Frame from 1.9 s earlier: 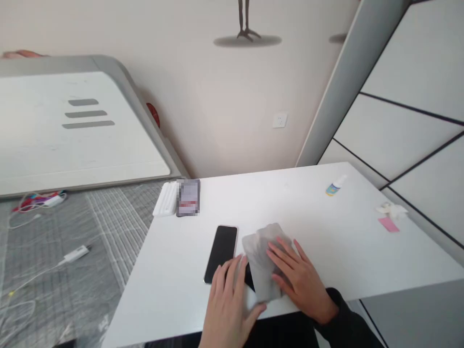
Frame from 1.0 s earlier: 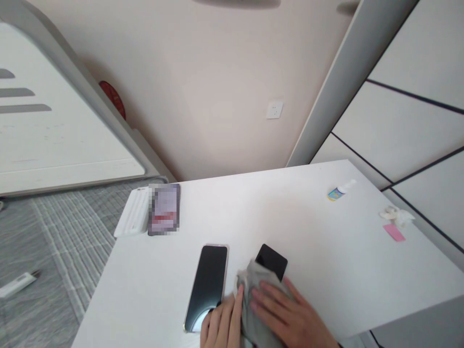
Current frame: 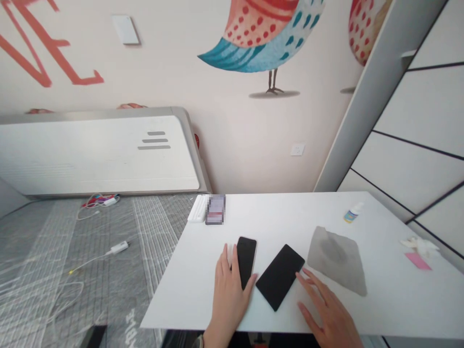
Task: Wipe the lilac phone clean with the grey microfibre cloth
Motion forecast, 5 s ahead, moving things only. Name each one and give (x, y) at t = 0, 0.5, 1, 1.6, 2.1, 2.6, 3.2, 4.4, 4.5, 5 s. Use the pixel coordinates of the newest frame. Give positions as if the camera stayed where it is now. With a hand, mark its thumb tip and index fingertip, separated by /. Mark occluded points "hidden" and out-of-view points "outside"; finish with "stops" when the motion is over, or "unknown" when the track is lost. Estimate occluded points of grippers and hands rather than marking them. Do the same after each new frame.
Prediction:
lilac phone: (244, 261) (219, 263) (236, 273) (273, 287) (275, 287) (272, 311) (269, 320) (266, 302) (260, 294) (213, 253)
clear phone case: (244, 261) (219, 263) (236, 273) (273, 288) (274, 290) (269, 312) (266, 320) (269, 306) (279, 300) (279, 261)
black phone: (280, 276) (261, 277) (246, 260) stops
left hand: (250, 274)/(237, 249) (218, 275)/(209, 250) (234, 285)/(228, 256) (261, 296)/(276, 263) (261, 290)/(280, 262) (252, 317)/(279, 285) (248, 328)/(274, 288) (269, 325)/(272, 273) (265, 314)/(264, 268) (209, 256)/(221, 242)
right hand: (303, 303)/(300, 275) (275, 297)/(263, 275) (271, 272)/(261, 258) (290, 274)/(285, 274) (291, 275)/(287, 276) (298, 304)/(288, 298) (292, 304)/(284, 306) (292, 313)/(279, 296) (290, 311)/(277, 292) (289, 236)/(285, 233)

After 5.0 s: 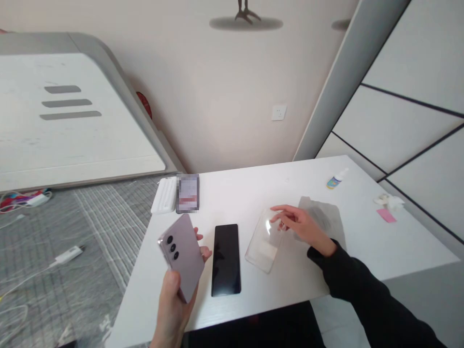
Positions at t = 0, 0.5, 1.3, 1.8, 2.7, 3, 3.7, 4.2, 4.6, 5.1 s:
grey microfibre cloth: (325, 220) (325, 220) (319, 218) (286, 240) (274, 249) (274, 253) (267, 264) (270, 262) (271, 261) (267, 263)
lilac phone: (183, 257) (240, 263) (273, 254) (268, 267) (262, 273) (261, 276) (278, 251) stops
clear phone case: (264, 240) (257, 211) stops
left hand: (174, 267)/(192, 240) (237, 252)/(249, 263) (264, 271)/(263, 246) (269, 277)/(261, 247) (266, 282)/(252, 246) (270, 283)/(250, 246) (266, 281)/(250, 245) (269, 281)/(251, 246) (271, 284)/(252, 247) (254, 281)/(251, 247)
right hand: (275, 215)/(270, 211) (278, 228)/(270, 218) (304, 230)/(304, 223) (290, 254)/(277, 243) (265, 296)/(261, 249) (270, 302)/(266, 251) (266, 311)/(256, 257) (275, 313)/(266, 257) (276, 308)/(267, 257) (267, 322)/(256, 263)

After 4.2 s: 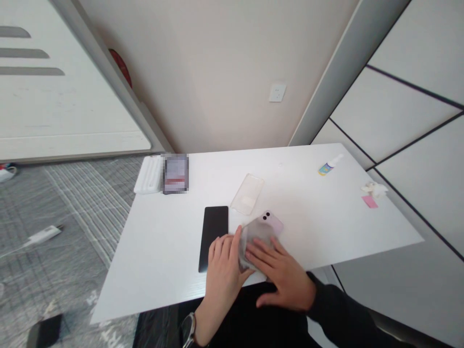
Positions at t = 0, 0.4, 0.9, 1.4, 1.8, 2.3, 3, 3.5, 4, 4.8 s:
grey microfibre cloth: (257, 242) (259, 241) (255, 243) (256, 243) (256, 243) (265, 230) (261, 237) (270, 243) (261, 236) (253, 242)
lilac phone: (265, 230) (266, 229) (265, 232) (270, 230) (269, 230) (250, 247) hidden hidden hidden (269, 228)
left hand: (256, 259)/(240, 227) (257, 261)/(241, 228) (242, 259)/(240, 228) (245, 262)/(240, 228) (248, 261)/(239, 227) (252, 259)/(240, 227) (248, 262)/(252, 234) (249, 265)/(251, 238) (248, 264)/(249, 241) (248, 258)/(242, 234)
right hand: (260, 286)/(254, 237) (261, 282)/(255, 237) (252, 294)/(244, 242) (254, 279)/(246, 237) (256, 275)/(249, 240) (256, 271)/(256, 231) (259, 271)/(255, 237) unknown

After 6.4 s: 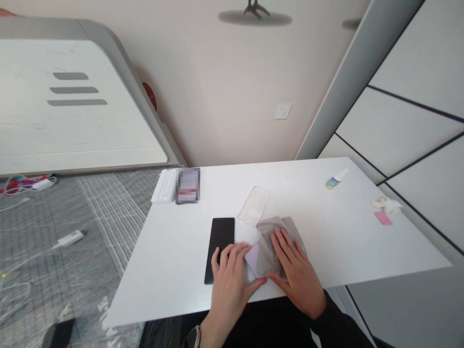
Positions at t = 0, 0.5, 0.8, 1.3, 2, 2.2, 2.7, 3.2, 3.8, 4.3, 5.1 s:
grey microfibre cloth: (278, 246) (274, 250) (278, 247) (280, 240) (277, 236) (257, 264) (271, 241) (256, 260) (270, 237) (267, 243) (244, 266)
lilac phone: (255, 257) (251, 266) (255, 265) (257, 265) (256, 264) (272, 246) (253, 267) (273, 233) (252, 267) (252, 271) (279, 231)
left hand: (260, 274)/(250, 251) (248, 270)/(256, 265) (250, 270)/(257, 263) (248, 270)/(256, 261) (246, 270)/(255, 267) (246, 272)/(254, 276) (248, 269)/(256, 263) (246, 271)/(254, 272) (244, 270)/(253, 269) (243, 272)/(255, 266) (252, 270)/(252, 272)
right hand: (267, 271)/(272, 237) (266, 283)/(264, 251) (272, 271)/(270, 243) (269, 274)/(268, 239) (265, 278)/(264, 242) (260, 296)/(254, 255) (261, 282)/(263, 242) (253, 303)/(249, 257) (257, 281)/(253, 243) (273, 240)/(266, 218) (254, 260)/(245, 238)

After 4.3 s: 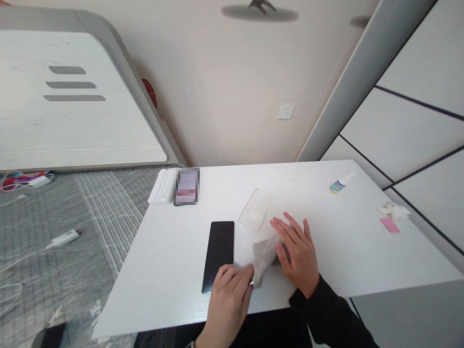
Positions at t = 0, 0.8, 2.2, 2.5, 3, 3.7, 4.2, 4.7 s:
grey microfibre cloth: (268, 251) (244, 276) (253, 271) (262, 265) (252, 276) (264, 257) (249, 277) (252, 293)
lilac phone: (252, 280) (281, 238) hidden hidden hidden hidden hidden hidden
left hand: (242, 281)/(255, 275) (252, 280)/(252, 282) (245, 281)/(254, 279) (246, 281)/(256, 274) (247, 283)/(254, 286) (250, 281)/(254, 277) (249, 283)/(252, 285) (254, 303)/(259, 292)
right hand: (274, 248)/(268, 224) (255, 270)/(245, 245) (259, 259)/(250, 238) (262, 253)/(255, 232) (249, 271)/(240, 249) (252, 262)/(245, 248) (245, 278)/(240, 253) (251, 306)/(240, 280)

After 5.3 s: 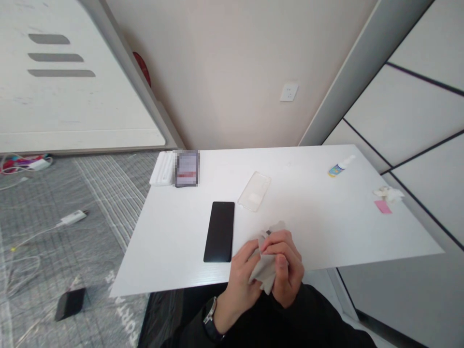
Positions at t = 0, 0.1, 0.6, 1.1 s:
grey microfibre cloth: (267, 262) (269, 257) (267, 272) (281, 265)
lilac phone: (267, 238) (271, 229) (269, 246) (266, 266)
left hand: (273, 268)/(271, 261) (275, 263)/(272, 259) (278, 270)/(272, 274) (279, 282)/(291, 265)
right hand: (280, 256)/(263, 260) (280, 252)/(264, 261) (279, 269)/(258, 257) (303, 257)/(275, 256)

